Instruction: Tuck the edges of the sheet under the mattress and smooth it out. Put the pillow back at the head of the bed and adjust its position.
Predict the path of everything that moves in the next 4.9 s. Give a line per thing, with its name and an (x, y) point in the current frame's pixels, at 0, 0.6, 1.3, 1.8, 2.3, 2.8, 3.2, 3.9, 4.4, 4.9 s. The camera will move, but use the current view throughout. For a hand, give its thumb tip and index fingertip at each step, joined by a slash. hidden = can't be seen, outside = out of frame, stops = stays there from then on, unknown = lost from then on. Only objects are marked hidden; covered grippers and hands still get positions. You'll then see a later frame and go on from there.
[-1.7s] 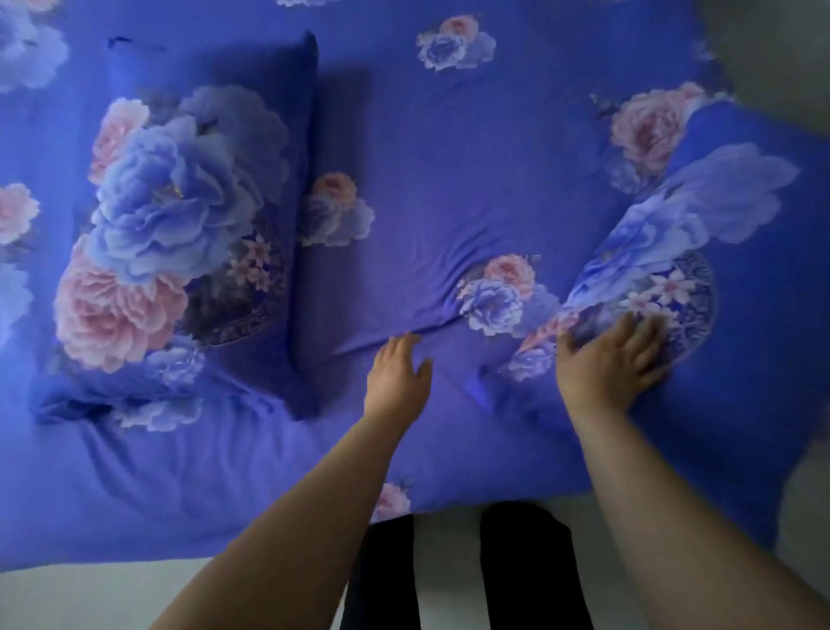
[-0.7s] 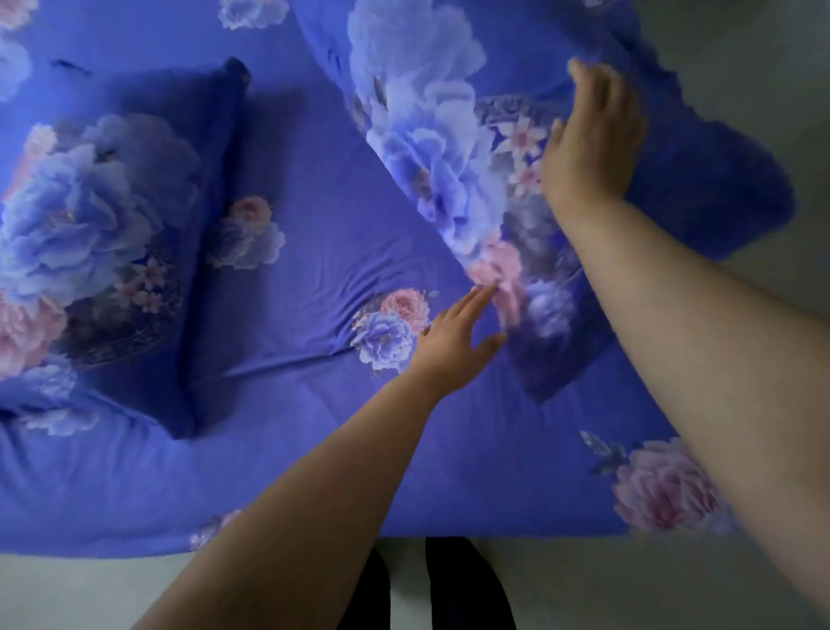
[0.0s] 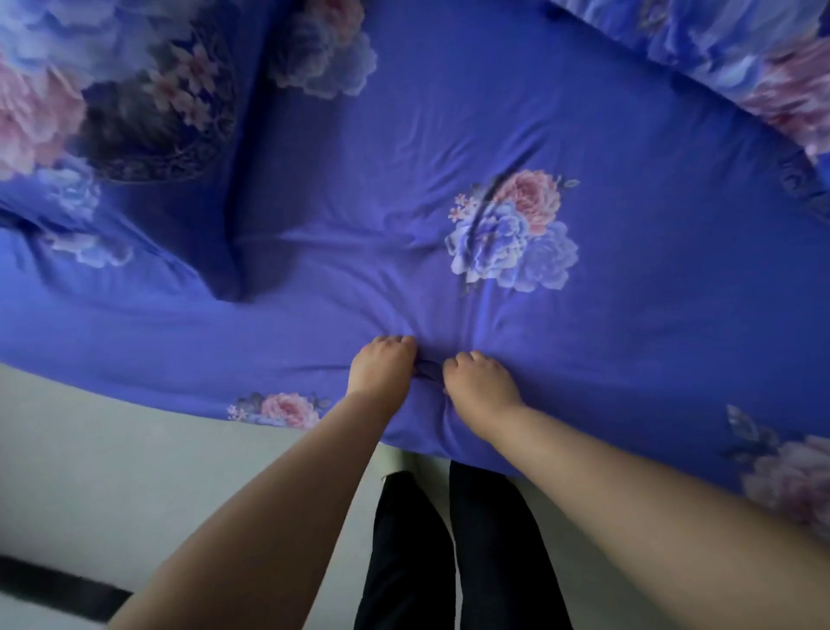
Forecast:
blue floral pillow: (739, 45) (739, 45) (739, 45) (739, 45) (739, 45) (739, 45) (739, 45) (739, 45) (739, 45) outside
blue floral pillow: (110, 91) (110, 91) (110, 91) (110, 91) (110, 91) (110, 91) (110, 91) (110, 91) (110, 91) outside
blue floral bed sheet: (428, 221) (398, 246) (410, 269) (500, 268) (580, 279) (613, 321) outside stops
left hand: (406, 355)/(406, 352) (329, 292)/(331, 306) (363, 294)/(363, 272) (514, 376)/(540, 352) (645, 476)/(677, 457) (694, 270)/(682, 261) (749, 158)/(707, 167) (302, 203)/(256, 258) (240, 242)/(233, 244) (603, 227)/(587, 258)
right hand: (450, 374)/(452, 363) (374, 335)/(369, 318) (389, 468)/(415, 467) (624, 295)/(662, 265) (749, 435)/(791, 405) outside (827, 188)/outside (517, 122)/(521, 145) (482, 222)/(483, 237) outside

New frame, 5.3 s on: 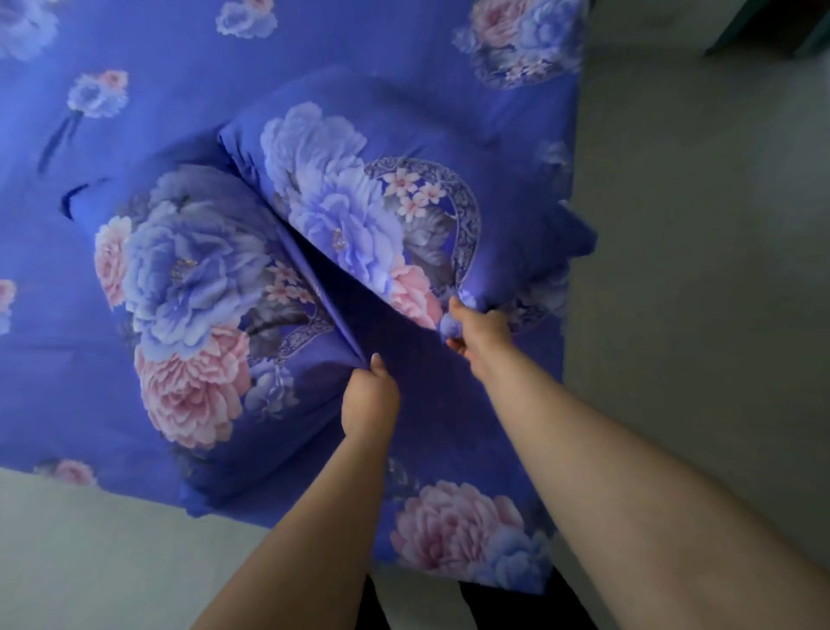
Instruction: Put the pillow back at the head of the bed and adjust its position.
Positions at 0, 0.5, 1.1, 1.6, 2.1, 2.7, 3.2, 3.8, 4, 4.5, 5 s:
blue floral pillow: (396, 201) (508, 239) outside outside outside outside outside outside stops
blue floral pillow: (214, 312) (307, 353) (413, 305) (441, 189) outside outside outside outside outside outside outside
left hand: (376, 356)/(381, 388) (577, 340)/(587, 424) outside/(799, 98) outside outside outside outside outside outside outside outside
right hand: (449, 301)/(458, 319) (634, 345)/(626, 348) outside outside outside outside outside outside outside outside outside

